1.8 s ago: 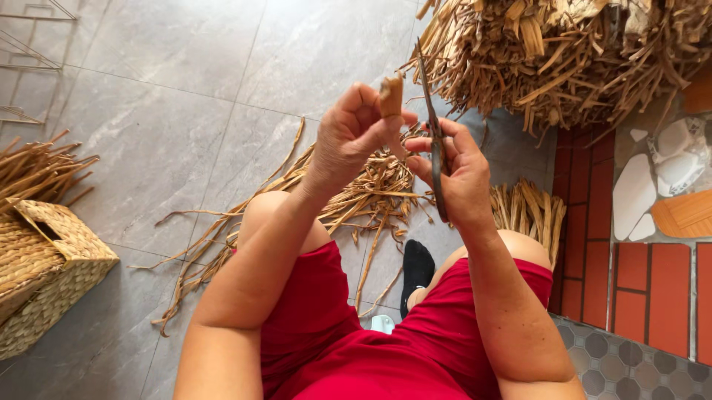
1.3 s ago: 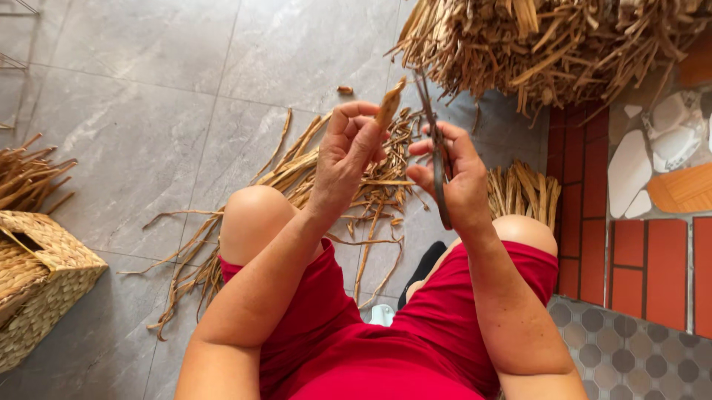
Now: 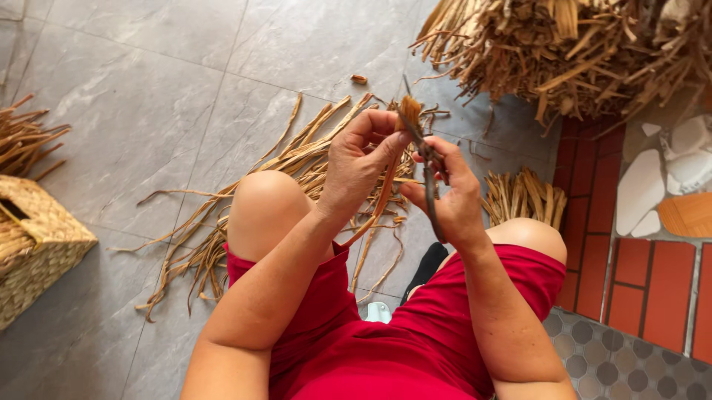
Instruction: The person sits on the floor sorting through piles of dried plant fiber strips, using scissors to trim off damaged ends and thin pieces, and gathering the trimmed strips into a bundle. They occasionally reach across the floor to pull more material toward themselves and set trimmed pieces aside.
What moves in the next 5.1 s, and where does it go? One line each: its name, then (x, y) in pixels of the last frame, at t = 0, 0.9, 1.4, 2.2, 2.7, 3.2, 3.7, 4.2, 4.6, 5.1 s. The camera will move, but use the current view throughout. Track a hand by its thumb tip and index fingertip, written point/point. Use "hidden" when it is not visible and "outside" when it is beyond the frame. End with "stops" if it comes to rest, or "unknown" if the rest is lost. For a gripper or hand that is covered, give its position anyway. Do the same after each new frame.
large metal scissors: (424, 152) (423, 162) (422, 161) (336, 229) (449, 169) (478, 154) (445, 146) (426, 138) (629, 318) hidden
single dried fiber strip: (392, 167) (402, 180) (396, 174) (310, 142) (353, 89) (392, 140) (361, 122) (321, 92) (625, 276) hidden
left hand: (401, 135)/(401, 126) (404, 141)/(399, 136) (396, 140)/(391, 133) (272, 33)/(286, 25) (346, 97)/(361, 100) (360, 158)/(368, 161) (355, 130)/(376, 143) (244, 72)/(265, 61) (223, 37)/(220, 32) (247, 145)/(240, 142)
right hand: (400, 188)/(427, 143) (396, 195)/(420, 155) (393, 184)/(413, 147) (348, 252)/(337, 219) (429, 193)/(440, 160) (456, 171)/(467, 145) (401, 179)/(428, 147) (402, 142)/(432, 116) (646, 295)/(677, 297) (531, 394)/(526, 392)

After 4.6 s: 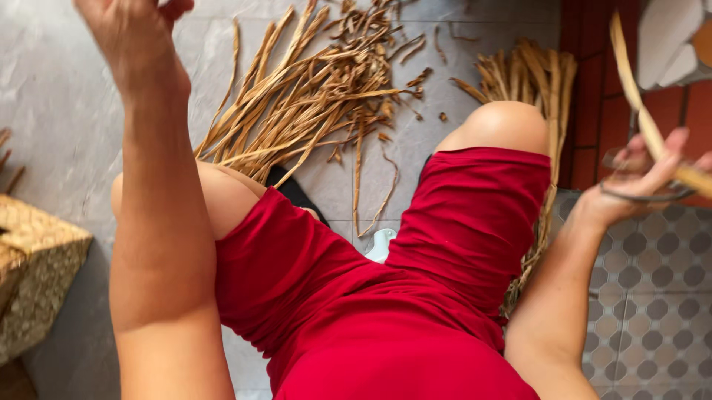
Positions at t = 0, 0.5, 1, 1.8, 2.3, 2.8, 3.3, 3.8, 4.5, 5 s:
large metal scissors: (662, 183) hidden hidden (682, 214) (389, 45) (370, 106) (466, 10) (431, 48) (459, 87) (436, 86)
bunch of broad dried fiber strips: hidden (234, 136) (258, 130) (194, 39) (364, 83) (328, 73) (371, 96) (376, 89) (329, 79) (335, 80)
left hand: outside (215, 101)/(208, 100) (273, 141)/(238, 112) (225, 29)/(224, 39) (372, 153)/(363, 117) (330, 31)/(347, 19) (387, 101)/(407, 106) (389, 96)/(398, 40) (351, 69)/(367, 59) (358, 75)/(374, 69)
right hand: (681, 154)/outside (562, 279)/(556, 278) (535, 338)/(539, 341) (680, 188)/(683, 162) (354, 94)/(370, 63) (355, 136)/(360, 100) (416, 65)/(440, 25) (392, 85)/(411, 51) (423, 110)/(445, 57) (418, 130)/(428, 88)

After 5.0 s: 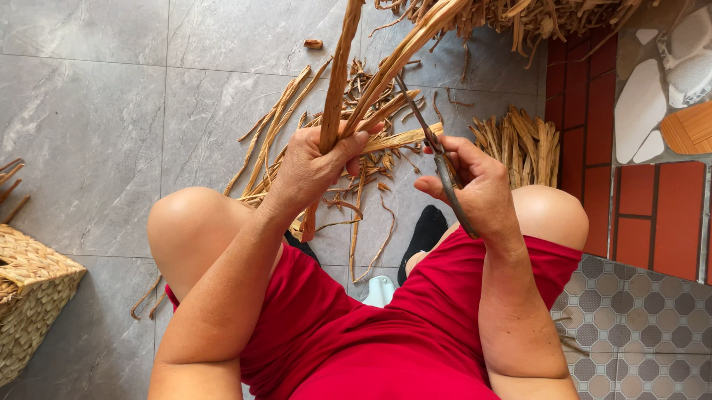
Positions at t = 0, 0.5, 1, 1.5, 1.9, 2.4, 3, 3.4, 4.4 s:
large metal scissors: (435, 148) (502, 106) (491, 103) (535, 100) (504, 103) (498, 102) (514, 107) (420, 143) (435, 126)
bunch of broad dried fiber strips: (343, 139) (371, 158) (379, 159) (386, 176) (401, 175) (397, 171) (373, 155) (361, 135) (364, 134)
left hand: (364, 136)/(379, 130) (390, 156)/(400, 163) (391, 164)/(396, 179) (392, 191)/(394, 202) (389, 179)/(410, 161) (402, 176)/(415, 187) (397, 156)/(405, 156) (378, 123)/(379, 112) (382, 130)/(383, 120)
right hand: (417, 186)/(427, 148) (450, 132)/(467, 111) (444, 139)/(454, 107) (475, 126)/(498, 91) (449, 139)/(471, 94) (442, 146)/(469, 99) (452, 139)/(482, 102) (389, 169)/(414, 123) (399, 156)/(418, 129)

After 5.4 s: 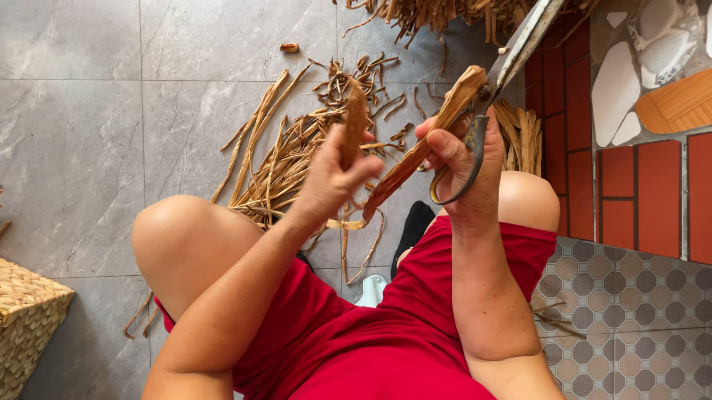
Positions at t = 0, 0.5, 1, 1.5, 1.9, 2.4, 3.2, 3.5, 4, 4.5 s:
large metal scissors: (485, 94) (416, 117) (388, 143) (386, 142) (415, 125) (400, 121) (521, 120) (516, 104) (500, 108) (395, 151)
bunch of broad dried fiber strips: (378, 156) (355, 142) (342, 131) (343, 132) (348, 131) (378, 145) (390, 118) (341, 105) (268, 97) (330, 112)
left hand: (384, 161)/(372, 138) (369, 135)/(372, 124) (359, 116)/(361, 109) (362, 118)/(364, 114) (363, 116)/(368, 108) (390, 137)/(392, 96) (338, 76)/(369, 83) (189, 14)/(210, 28) (255, 30)/(275, 25) (279, 73)/(358, 57)
right hand: (433, 132)/(451, 101) (388, 158)/(404, 115) (363, 182)/(388, 132) (359, 177)/(385, 136) (377, 156)/(400, 125) (379, 147)/(397, 112) (461, 131)/(483, 100) (471, 136)/(485, 114) (465, 129)/(490, 106) (380, 184)/(396, 139)

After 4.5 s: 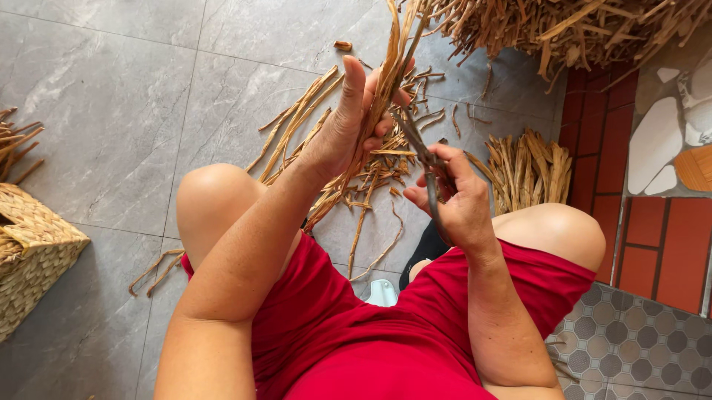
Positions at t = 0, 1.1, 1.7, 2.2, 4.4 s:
large metal scissors: (426, 161) (441, 161) (466, 160) (442, 155) outside
bunch of broad dried fiber strips: (376, 111) (378, 106) (341, 107) (294, 119) (549, 144)
left hand: (342, 65)/(410, 65) (394, 104)/(412, 112) (362, 117)/(379, 105) (287, 141)/(308, 135) (219, 119)/(217, 105)
right hand: (405, 191)/(430, 150) (415, 183)/(434, 150) (436, 180)/(445, 166) (449, 173)/(421, 153) outside

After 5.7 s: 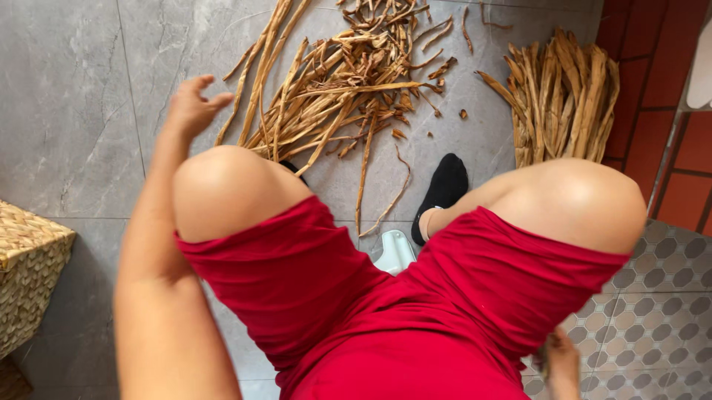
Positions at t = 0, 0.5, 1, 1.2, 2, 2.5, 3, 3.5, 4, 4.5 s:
large metal scissors: (541, 358) outside (657, 171) (611, 51) (442, 51) (507, 27) (543, 8) (602, 1) (560, 7) (479, 16)
bunch of long dried fiber strips: (258, 72) (269, 73) (232, 74) (183, 75) (349, 92) (386, 71) (413, 78) (455, 91) (477, 99) (428, 104)
left hand: (237, 94)/(214, 72) (302, 98)/(266, 70) (256, 69)/(255, 64) (224, 26)/(225, 21) (344, 16)/(356, 5) (389, 29)/(398, 10) (388, 72)/(398, 68) (395, 99)/(412, 98) (418, 128)/(423, 85) (434, 76)/(445, 45)
right hand: (545, 326)/(540, 324) outside unknown

